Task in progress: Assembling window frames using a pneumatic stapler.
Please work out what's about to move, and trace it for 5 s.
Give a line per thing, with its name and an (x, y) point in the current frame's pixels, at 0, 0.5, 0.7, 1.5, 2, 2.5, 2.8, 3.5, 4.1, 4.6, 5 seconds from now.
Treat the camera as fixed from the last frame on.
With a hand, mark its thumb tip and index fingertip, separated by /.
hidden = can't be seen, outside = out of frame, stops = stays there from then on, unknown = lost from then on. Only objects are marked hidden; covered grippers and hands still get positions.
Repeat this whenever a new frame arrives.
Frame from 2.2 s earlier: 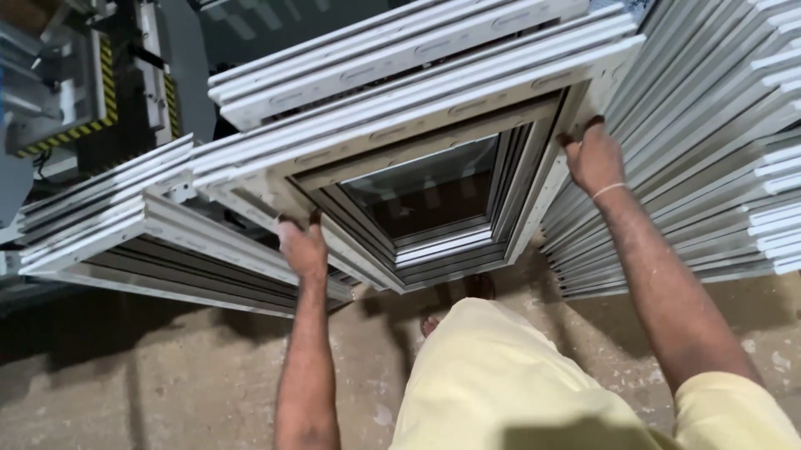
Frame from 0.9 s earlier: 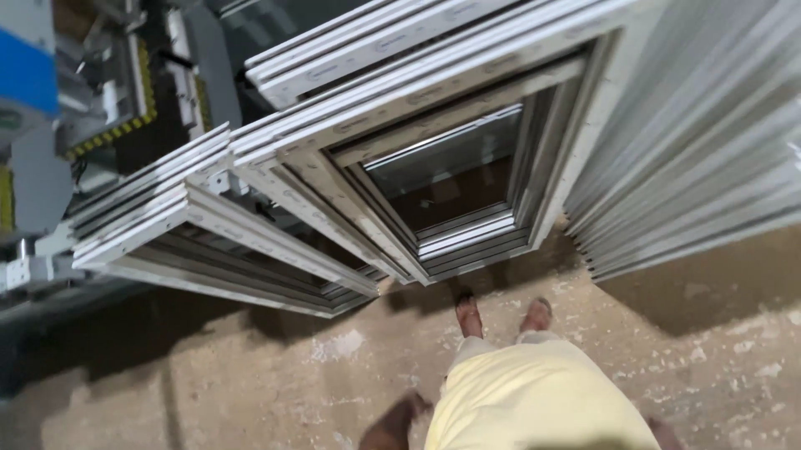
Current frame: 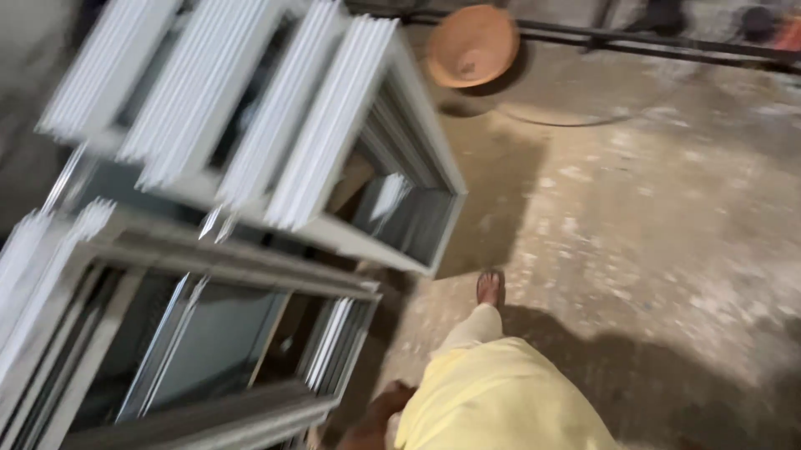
left hand: (424, 384)/(414, 396) (521, 190)/(511, 189) (615, 119)/(600, 120) (625, 126)/(613, 137) outside (681, 1)/(662, 20) outside/(677, 11) outside outside outside outside
right hand: (630, 393)/(625, 388) (646, 328)/(643, 330) (691, 300)/(684, 302) outside outside outside outside outside outside stops

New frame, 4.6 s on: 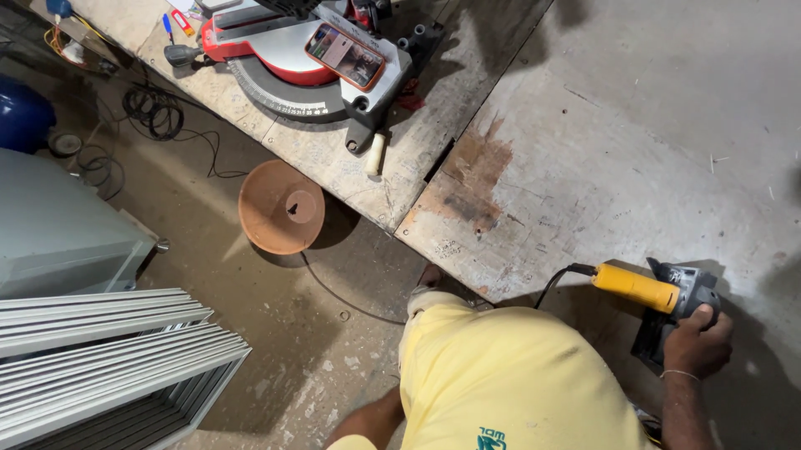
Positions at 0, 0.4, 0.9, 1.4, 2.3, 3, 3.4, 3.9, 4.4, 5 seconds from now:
yellow and grey corded power tool: (661, 300) (658, 299) (659, 296) (642, 294) (620, 439) outside outside outside (585, 330) (606, 346)
white window frame with printed film: hidden hidden hidden outside outside outside outside (790, 198) outside outside
left hand: (395, 348)/(389, 344) (419, 353)/(411, 349) (419, 343)/(412, 340) (401, 260)/(397, 263) (631, 334)/(624, 322) outside (669, 306)/(705, 278) (544, 238)/(562, 196) (564, 272)/(575, 235) (559, 321)/(591, 316)
right hand: (706, 311)/(704, 318) (704, 311)/(704, 318) (706, 309)/(706, 315) (702, 306)/(702, 310) outside outside outside outside (654, 395)/(627, 390) (684, 406)/(661, 402)

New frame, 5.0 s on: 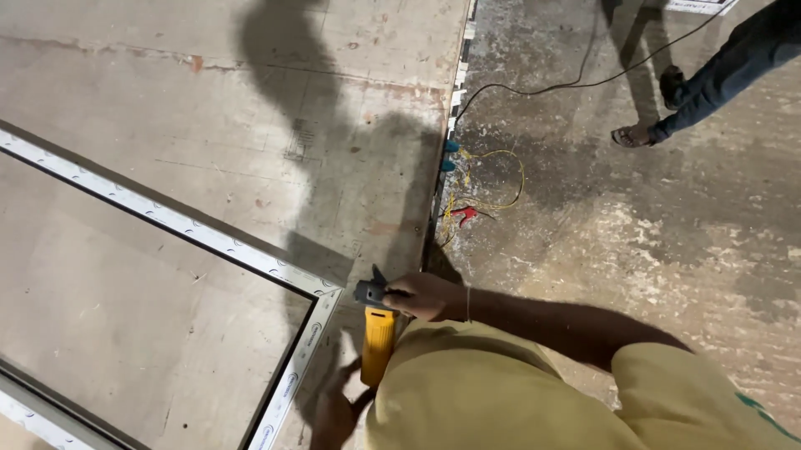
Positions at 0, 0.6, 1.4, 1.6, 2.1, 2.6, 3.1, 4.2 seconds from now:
yellow and grey corded power tool: (379, 323) (368, 304) (303, 358) (307, 360) (329, 349) (309, 359) (315, 357) (334, 355)
white window frame with printed film: (125, 319) (174, 382) (206, 436) stops
left hand: (371, 383)/(356, 353) (329, 338)/(310, 332) (300, 383)/(283, 407) (305, 371)/(288, 395) (350, 348)/(325, 356) (323, 352)/(295, 371) (331, 352)/(300, 365) (360, 346)/(330, 358)
right hand: (385, 303)/(394, 306) (378, 278)/(395, 283) (288, 341)/(302, 342) (291, 339)/(307, 339) (291, 338)/(309, 338) stops

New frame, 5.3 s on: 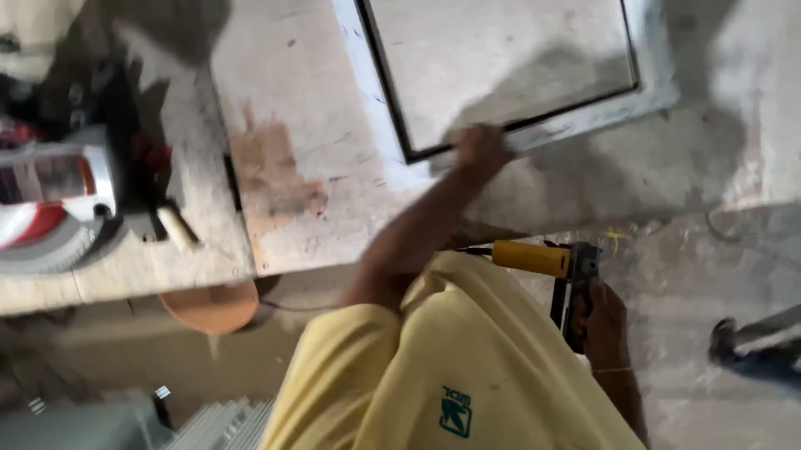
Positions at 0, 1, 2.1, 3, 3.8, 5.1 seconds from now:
yellow and grey corded power tool: (561, 267) (541, 147) (520, 184) (527, 164) (521, 175) (541, 292)
white window frame with printed film: (501, 50) (563, 22) (563, 22) (563, 22) (563, 22) (554, 50)
left hand: (521, 157)/(485, 136) (520, 115)/(497, 111) (513, 205)/(524, 167) (521, 170)/(530, 138) (510, 180)/(521, 156) (507, 165)/(492, 172)
right hand: (599, 279)/(578, 289) (579, 150)/(557, 160) (567, 169)/(547, 184) (569, 169)/(547, 183) (568, 169)/(546, 183) (570, 309)/(552, 317)

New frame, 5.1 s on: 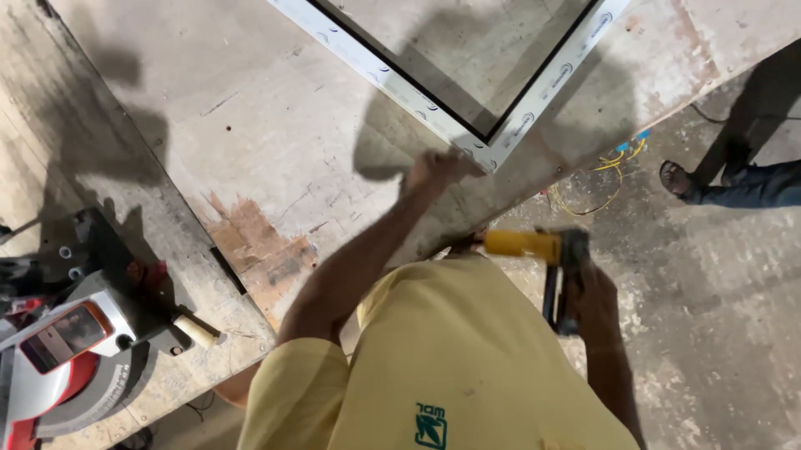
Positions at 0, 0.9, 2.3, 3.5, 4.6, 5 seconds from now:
yellow and grey corded power tool: (551, 255) (608, 261) (546, 227) (408, 173) (412, 179) (408, 173)
white window frame with printed film: (457, 37) outside (290, 67) (285, 150) stops
left hand: (468, 152)/(459, 163) (346, 197)/(338, 191) (410, 201)/(388, 163) (421, 181)/(393, 161) (424, 189)/(396, 168) (413, 189)/(390, 164)
right hand: (584, 260)/(571, 274) (625, 267)/(615, 278) (583, 235)/(574, 253) (423, 140)/(427, 161) stops

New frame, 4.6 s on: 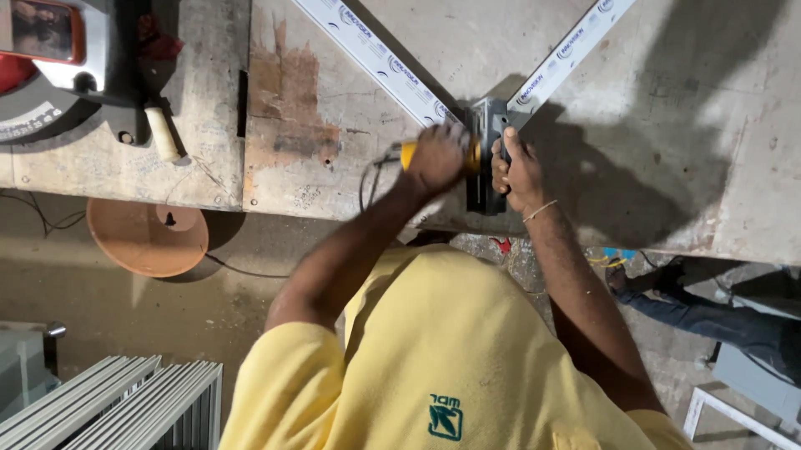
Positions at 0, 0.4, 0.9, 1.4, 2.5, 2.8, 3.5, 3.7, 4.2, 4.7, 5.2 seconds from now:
yellow and grey corded power tool: (473, 155) (474, 147) (474, 169) (476, 175) (480, 154) (507, 258) (523, 310) (538, 305) (556, 308) (557, 220) (553, 157)
white window frame with printed film: (466, 31) (466, 31) (466, 31) (466, 31) (466, 31) (455, 22) (480, 7) (458, 9) (629, 9) (599, 49) (598, 60)
left hand: (475, 171)/(464, 137) (464, 165)/(462, 129) (472, 198)/(468, 164) (473, 206)/(468, 171) (472, 156)/(463, 115) (455, 170)/(472, 137) (373, 127)/(365, 74) (332, 179)/(332, 127) (566, 180)/(565, 145) (530, 138)/(511, 105) (548, 128)/(519, 103)
right hand: (512, 131)/(498, 151) (513, 131)/(499, 152) (513, 133)/(499, 154) (514, 133)/(500, 154) (509, 163)/(495, 184) (527, 277)/(521, 290) (537, 327)/(522, 337) (554, 319)/(538, 328) (570, 333)/(550, 338) (593, 238)/(573, 250) (597, 163)/(573, 176)

